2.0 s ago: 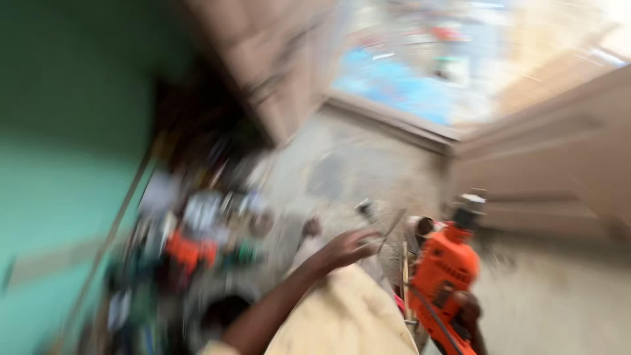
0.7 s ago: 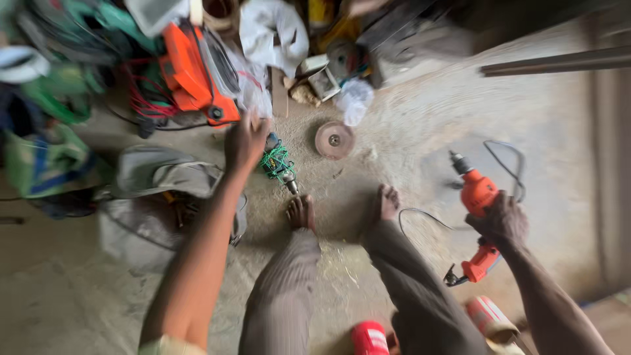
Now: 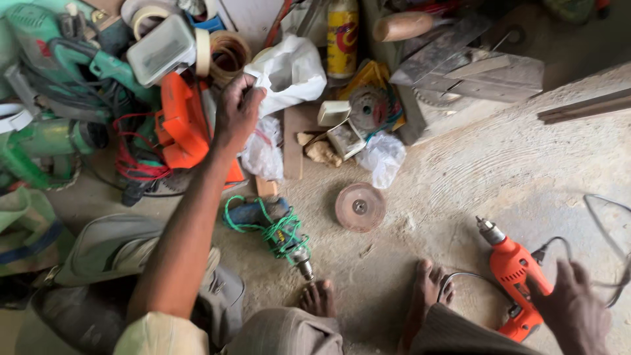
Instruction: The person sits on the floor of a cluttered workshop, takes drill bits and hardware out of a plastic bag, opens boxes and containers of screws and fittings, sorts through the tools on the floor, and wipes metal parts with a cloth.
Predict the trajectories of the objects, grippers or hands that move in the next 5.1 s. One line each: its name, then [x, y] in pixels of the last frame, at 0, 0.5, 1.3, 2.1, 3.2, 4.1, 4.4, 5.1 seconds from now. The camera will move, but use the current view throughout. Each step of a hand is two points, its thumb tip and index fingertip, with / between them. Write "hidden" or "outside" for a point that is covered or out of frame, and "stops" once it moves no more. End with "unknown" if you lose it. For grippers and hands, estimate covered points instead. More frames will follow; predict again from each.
white plastic bag of nails: [288, 74] [312, 206] [317, 219] [317, 223] [324, 212] [334, 209] [328, 204] [328, 199]
left hand: [266, 84]/[263, 91] [292, 230]/[299, 224] [291, 245]/[284, 253] [289, 250]/[282, 254] [298, 231]/[290, 235] [302, 229]/[296, 233] [300, 225]/[296, 229] [296, 224]/[293, 228]
right hand: [520, 276]/[560, 252] [336, 233]/[335, 225] [330, 237]/[335, 234] [316, 238]/[303, 231] [334, 221]/[326, 212] [343, 216]/[345, 219] [318, 212]/[316, 203] [315, 217]/[314, 207]

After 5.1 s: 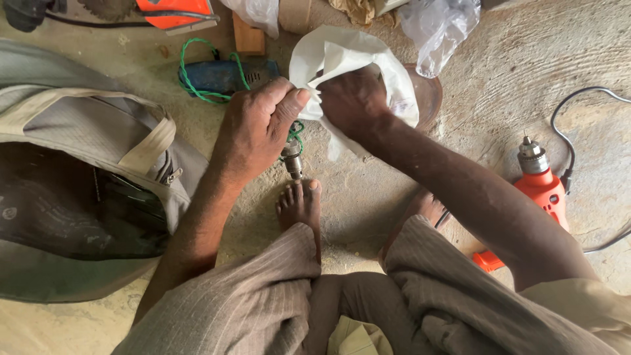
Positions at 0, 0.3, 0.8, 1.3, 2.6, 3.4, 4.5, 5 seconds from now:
white plastic bag of nails: [350, 69] [348, 75] [347, 82] [348, 81] [348, 68] [348, 68] [354, 81] [358, 86]
handful of nails: hidden hidden hidden [350, 116] [379, 127] [351, 137] hidden hidden
dark metal bracket: hidden hidden hidden hidden hidden hidden [367, 114] [409, 91]
left hand: [305, 94]/[297, 102] [305, 96]/[292, 108] [304, 104]/[297, 109] [301, 97]/[290, 108] [289, 101]/[315, 80] [341, 82]/[391, 85] [318, 104]/[308, 109] [318, 103]/[318, 109]
right hand: [322, 94]/[322, 80] [341, 116]/[342, 105] [351, 101]/[354, 92] [367, 99]/[348, 97] [394, 128]/[366, 106] [393, 132]/[368, 99] [382, 103]/[385, 98] [395, 90]/[406, 95]

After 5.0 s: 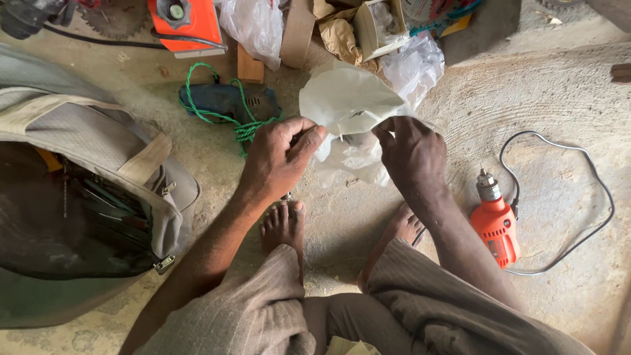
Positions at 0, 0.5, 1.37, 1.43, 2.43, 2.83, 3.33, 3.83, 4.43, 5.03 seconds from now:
white plastic bag of nails: [350, 118] [357, 120] [358, 123] [356, 123] [341, 111] outside outside stops
dark metal bracket: [394, 126] [446, 101] hidden hidden hidden hidden hidden hidden hidden hidden
small open box of screws: [382, 28] [382, 28] [382, 28] [382, 28] [382, 28] [382, 28] [382, 28] [382, 28] [376, 28] [381, 54]
left hand: [319, 130]/[316, 135] [311, 117]/[307, 133] [304, 126]/[306, 140] [302, 125]/[303, 140] [333, 126]/[319, 122] [302, 56]/[298, 53] [356, 29]/[349, 19] outside [368, 75]/[377, 14] [358, 83]/[374, 30]
right hand: [379, 124]/[388, 129] [473, 95]/[478, 81] outside outside [337, 145]/[351, 79] outside [366, 54]/[362, 37] [390, 65]/[399, 33] [387, 67]/[378, 55] [522, 41]/[520, 30]

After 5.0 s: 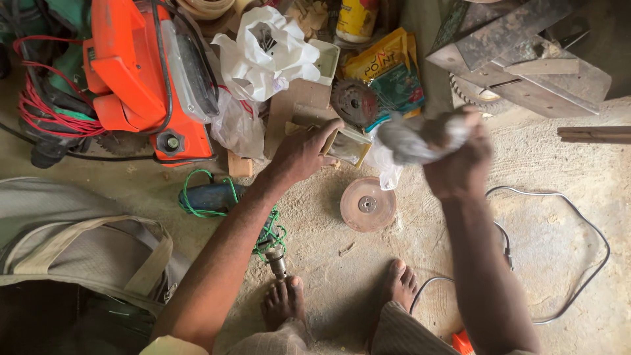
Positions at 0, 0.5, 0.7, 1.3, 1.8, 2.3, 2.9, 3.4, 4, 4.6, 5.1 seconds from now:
small open box of screws: [347, 145] [349, 147] [355, 149] [339, 146] [339, 147] [328, 164] [330, 163] [324, 164] [329, 163] [323, 164] [323, 161]
small circular saw blade: [354, 103] [354, 103] [354, 103] [354, 103] [354, 103] [406, 165] [446, 163] stops
yellow and teal packet: [388, 79] [388, 79] [388, 79] [388, 79] [388, 79] [388, 79] [398, 87] [358, 122] [381, 158] stops
yellow and green packet: hidden hidden hidden hidden hidden hidden hidden [396, 79] [391, 69] [416, 118] [433, 133]
yellow plastic packet: hidden hidden hidden hidden hidden hidden hidden [398, 82] [398, 82] [398, 82] [369, 68]
left hand: [336, 161]/[341, 118] [331, 158]/[344, 122] [340, 161]/[348, 121] [339, 161]/[341, 122] [333, 161]/[338, 118] [318, 174]/[319, 131] [318, 174]/[315, 129] [310, 176]/[313, 133] [316, 176]/[319, 133] [309, 175]/[313, 132] [310, 174]/[318, 130]
right hand: [462, 128]/[458, 120] [375, 175]/[382, 141] [380, 173]/[383, 152] [363, 149]/[367, 135] [348, 147]/[352, 141] [417, 175]/[416, 167] [355, 112]/[409, 86] [342, 144]/[342, 132] [372, 92]/[385, 68] [362, 140]/[362, 126] [335, 89]/[367, 59]

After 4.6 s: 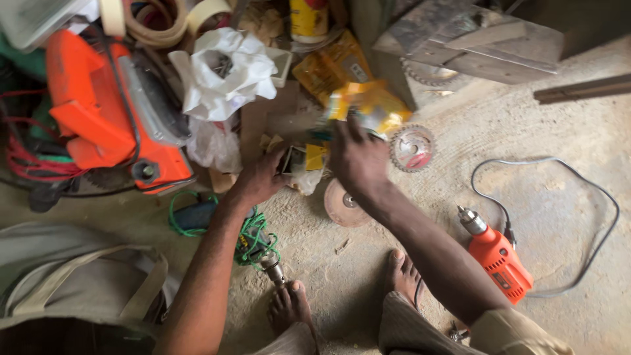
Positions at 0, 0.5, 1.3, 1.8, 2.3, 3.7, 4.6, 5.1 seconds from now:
small open box of screws: [299, 166] [297, 163] [303, 161] [305, 136] [297, 147] hidden hidden hidden
yellow and teal packet: [319, 150] [319, 150] [319, 150] [347, 146] [324, 88] [318, 100] stops
yellow and green packet: [370, 106] [384, 119] [384, 119] [384, 119] [373, 76] hidden [340, 15] [340, 15]
yellow plastic packet: [332, 67] [317, 65] [337, 61] [337, 56] [337, 56] hidden hidden hidden
yellow glue bottle: [309, 20] [309, 20] [309, 20] [309, 20] [309, 20] outside outside outside
left hand: [294, 178]/[290, 135] [294, 176]/[294, 132] [303, 169]/[297, 125] [301, 151]/[290, 110] [299, 165]/[291, 126] [285, 130]/[278, 98] [234, 95]/[235, 86] [243, 7]/outside
right hand: [335, 135]/[334, 121] [304, 89]/[331, 54] [347, 94]/[358, 67] [344, 171]/[356, 124] [337, 113]/[332, 74] outside/[297, 9] outside outside

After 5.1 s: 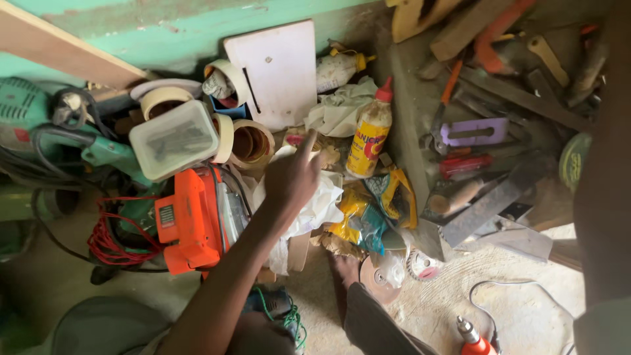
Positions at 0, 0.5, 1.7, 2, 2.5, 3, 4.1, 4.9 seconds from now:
white plastic bag of nails: [311, 202] [311, 202] [311, 202] [311, 202] [311, 202] [311, 202] [343, 123] [344, 138]
yellow glue bottle: [370, 138] [370, 138] [348, 131] [370, 111] [364, 86] [364, 94] stops
orange hacksaw: [513, 44] [514, 90] stops
crumpled off-white bag: [340, 108] [339, 137] [291, 256] [283, 253] [287, 256] [279, 252] [270, 247] [331, 220]
thin masking tape roll: [296, 159] [296, 159] [296, 159] [296, 159] [296, 159] [366, 143] hidden hidden
left hand: [320, 156]/[314, 135] [351, 183]/[344, 181] [281, 267]/[266, 267] [276, 266]/[268, 261] [279, 270]/[269, 265] [274, 266]/[267, 250] [261, 257]/[258, 244] [333, 221]/[317, 218]
right hand: [496, 78]/[520, 69] [439, 137]/[482, 107] [334, 129]/[357, 129] [354, 115]/[387, 102] [349, 113]/[379, 96] [358, 163]/[362, 147] [336, 158]/[331, 142] [373, 144]/[375, 132]

